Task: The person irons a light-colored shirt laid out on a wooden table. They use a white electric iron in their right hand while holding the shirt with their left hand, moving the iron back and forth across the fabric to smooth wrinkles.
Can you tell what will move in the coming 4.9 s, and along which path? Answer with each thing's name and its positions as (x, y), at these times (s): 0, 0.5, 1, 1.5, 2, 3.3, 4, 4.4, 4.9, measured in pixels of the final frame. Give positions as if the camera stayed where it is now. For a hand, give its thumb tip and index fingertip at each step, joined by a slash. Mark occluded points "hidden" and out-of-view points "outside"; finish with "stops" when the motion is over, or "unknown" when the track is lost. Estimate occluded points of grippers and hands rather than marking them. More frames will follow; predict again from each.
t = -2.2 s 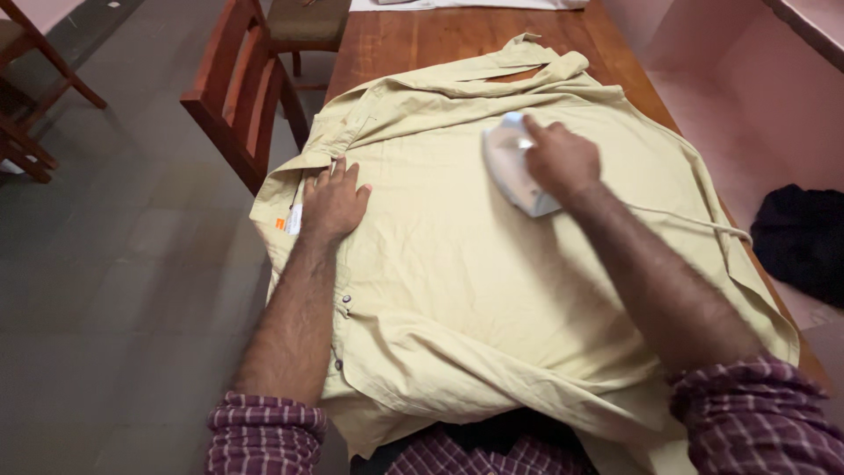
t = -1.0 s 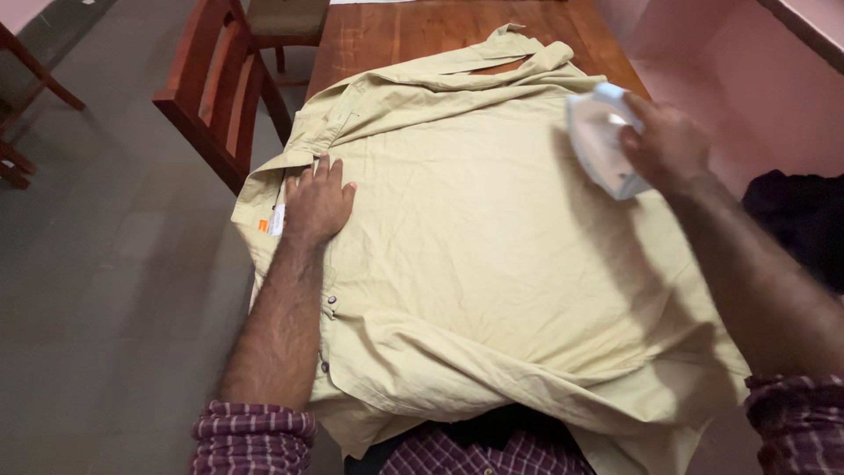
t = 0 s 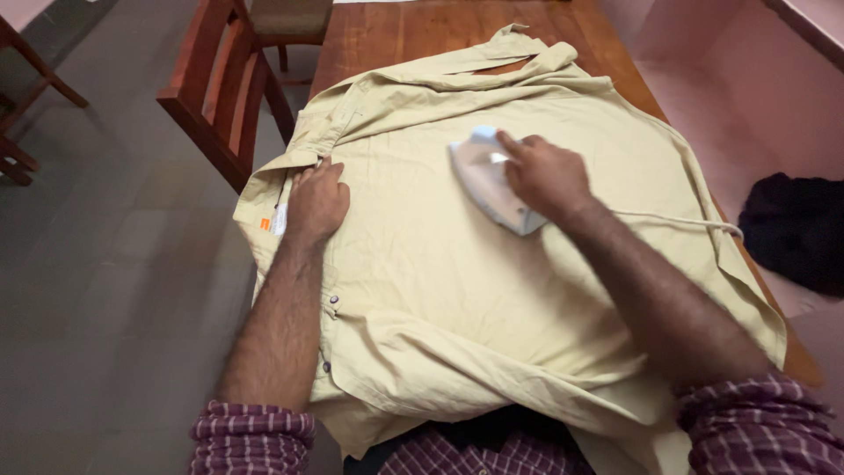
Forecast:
white and blue electric iron: (497, 182) (642, 170) (672, 177) (585, 164) (439, 230) (655, 191) (470, 238) (548, 223) (646, 211)
right hand: (510, 168)/(499, 135) (661, 156)/(668, 123) (693, 162)/(703, 129) (602, 150)/(601, 113) (454, 216)/(438, 177) (673, 177)/(682, 144) (481, 227)/(474, 190) (562, 208)/(559, 174) (663, 195)/(675, 161)

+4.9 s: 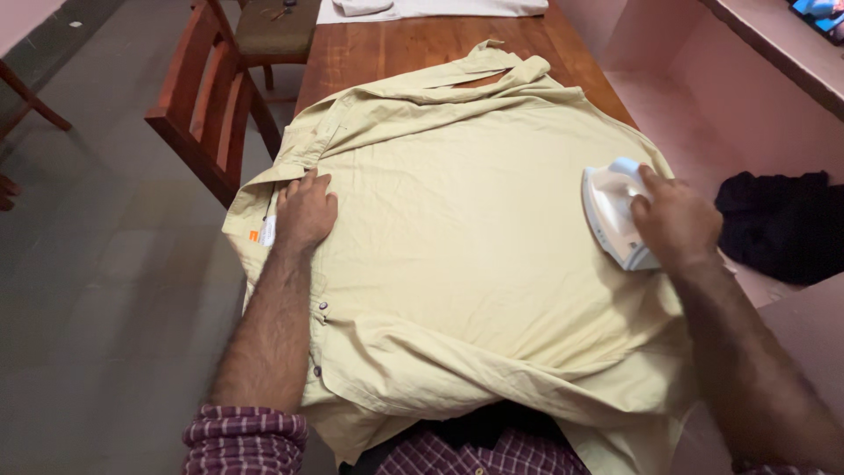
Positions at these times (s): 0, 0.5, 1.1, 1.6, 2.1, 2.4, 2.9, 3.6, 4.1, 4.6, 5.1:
white and blue electric iron: (618, 215) (613, 214) (440, 247) (492, 238) (629, 229) (648, 232) (636, 233) (451, 280) (550, 252) (648, 237) (645, 237)
right hand: (633, 199)/(643, 167) (628, 200)/(633, 163) (455, 235)/(437, 207) (510, 226)/(495, 198) (645, 217)/(650, 185) (661, 223)/(671, 185) (651, 224)/(666, 187) (475, 276)/(453, 236) (568, 245)/(565, 210) (663, 225)/(678, 192) (659, 225)/(675, 193)

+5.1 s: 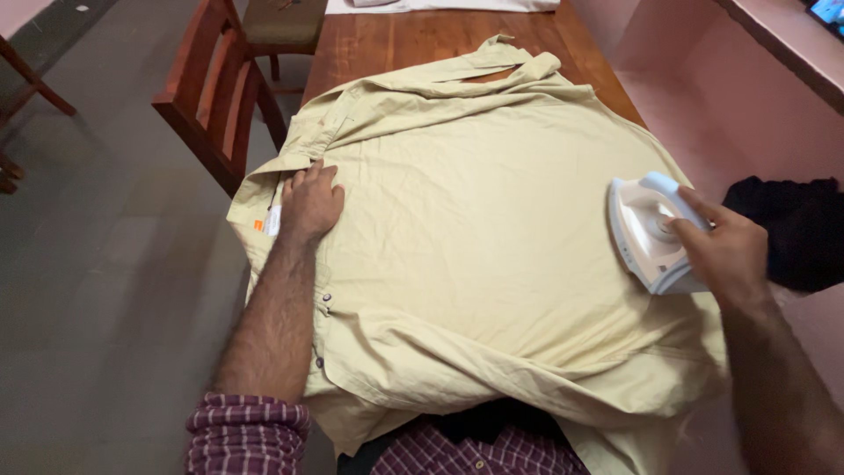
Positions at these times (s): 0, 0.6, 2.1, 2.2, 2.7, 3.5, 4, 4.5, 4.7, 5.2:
white and blue electric iron: (654, 234) (551, 306) (569, 220) (521, 219) (496, 202) (608, 157) (609, 154) (475, 201) (452, 239) (466, 209)
right hand: (669, 221)/(686, 190) (584, 304)/(573, 264) (590, 219)/(588, 178) (546, 215)/(538, 173) (515, 198)/(501, 160) (620, 146)/(637, 109) (620, 147)/(637, 118) (508, 198)/(503, 157) (482, 233)/(464, 195) (489, 208)/(479, 170)

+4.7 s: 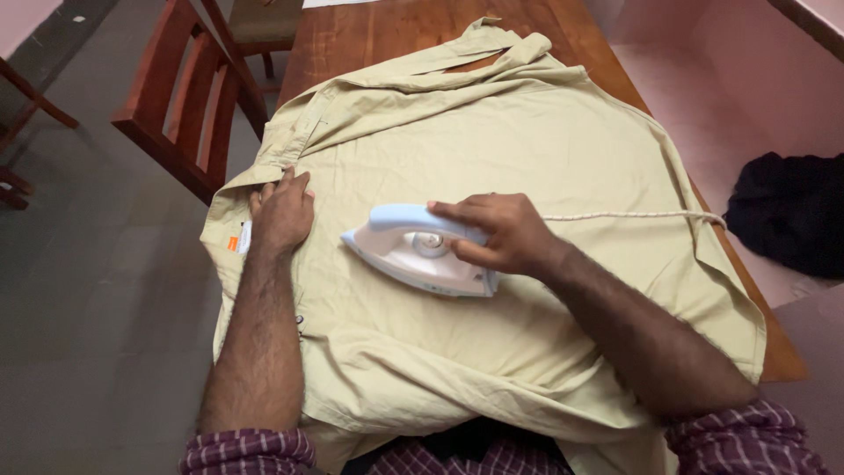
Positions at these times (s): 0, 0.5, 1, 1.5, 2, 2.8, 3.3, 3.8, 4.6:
white and blue electric iron: (422, 252) (440, 217) (554, 146) (589, 139) (473, 184) (491, 173) (617, 137) (575, 131) (462, 292)
right hand: (454, 244)/(433, 204) (465, 214)/(451, 174) (567, 138)/(580, 102) (604, 138)/(624, 99) (509, 186)/(500, 144) (519, 172)/(514, 133) (626, 130)/(652, 97) (595, 132)/(610, 95) (508, 289)/(492, 250)

